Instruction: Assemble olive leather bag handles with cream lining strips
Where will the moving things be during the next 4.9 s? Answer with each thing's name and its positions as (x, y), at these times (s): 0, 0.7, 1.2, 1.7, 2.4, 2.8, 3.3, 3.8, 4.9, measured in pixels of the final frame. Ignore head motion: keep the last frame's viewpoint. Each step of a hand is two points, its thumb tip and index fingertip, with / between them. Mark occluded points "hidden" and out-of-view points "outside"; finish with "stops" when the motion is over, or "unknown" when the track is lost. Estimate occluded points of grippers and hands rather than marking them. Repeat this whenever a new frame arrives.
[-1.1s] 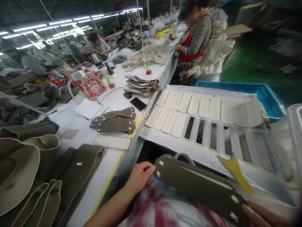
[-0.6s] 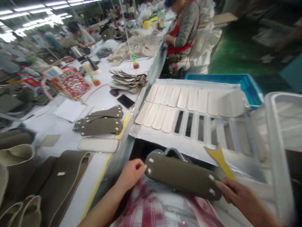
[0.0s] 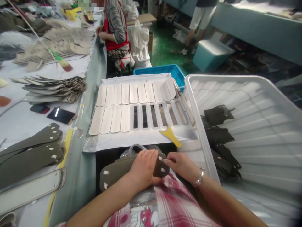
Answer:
olive leather oval panel with white tabs: (132, 172) (136, 171) (135, 170) (135, 170) (134, 174) (128, 176) (124, 175) (125, 175) (129, 176)
left hand: (162, 180)/(160, 152) (164, 177)/(161, 155) (165, 180)/(166, 161) (166, 178)/(165, 164) (89, 186)/(88, 187) (97, 180)/(94, 185) (97, 181)/(92, 184) (99, 184)/(90, 186) (105, 191)/(102, 162)
right hand: (165, 160)/(170, 166) (165, 159)/(172, 166) (165, 160)/(172, 164) (165, 160)/(175, 165) (156, 159)/(160, 150) (106, 187)/(100, 168) (108, 186)/(100, 169) (109, 189)/(101, 168) (119, 187)/(112, 166)

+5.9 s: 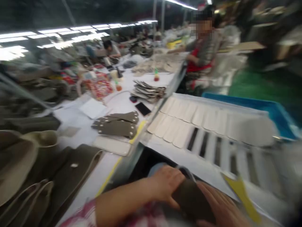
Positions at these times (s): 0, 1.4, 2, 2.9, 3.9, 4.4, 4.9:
olive leather oval panel with white tabs: (193, 199) hidden (190, 195) (192, 202) (200, 207) (186, 199) (174, 192)

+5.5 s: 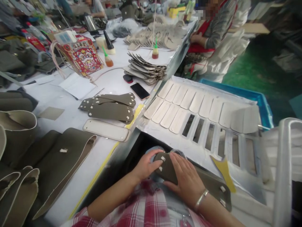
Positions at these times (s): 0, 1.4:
left hand: (162, 161)/(165, 152) (199, 207)/(192, 170)
right hand: (167, 177)/(169, 154) (199, 173)/(202, 175)

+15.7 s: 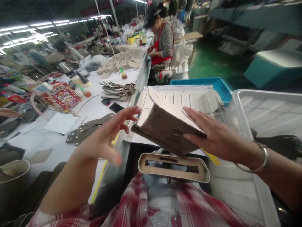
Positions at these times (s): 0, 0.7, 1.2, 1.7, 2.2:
cream lining strip: (172, 109) (175, 143) (173, 136) (165, 160) (168, 169)
dark bag-shaping block: (168, 128) (168, 158) (167, 148) (165, 165) (168, 174)
olive leather bag body: (174, 172) (174, 172) (174, 172) (168, 172) (169, 178)
right hand: (186, 134)/(182, 110) (193, 167)/(186, 140) (184, 159)/(183, 133) (182, 171)/(171, 160) (185, 180)/(170, 171)

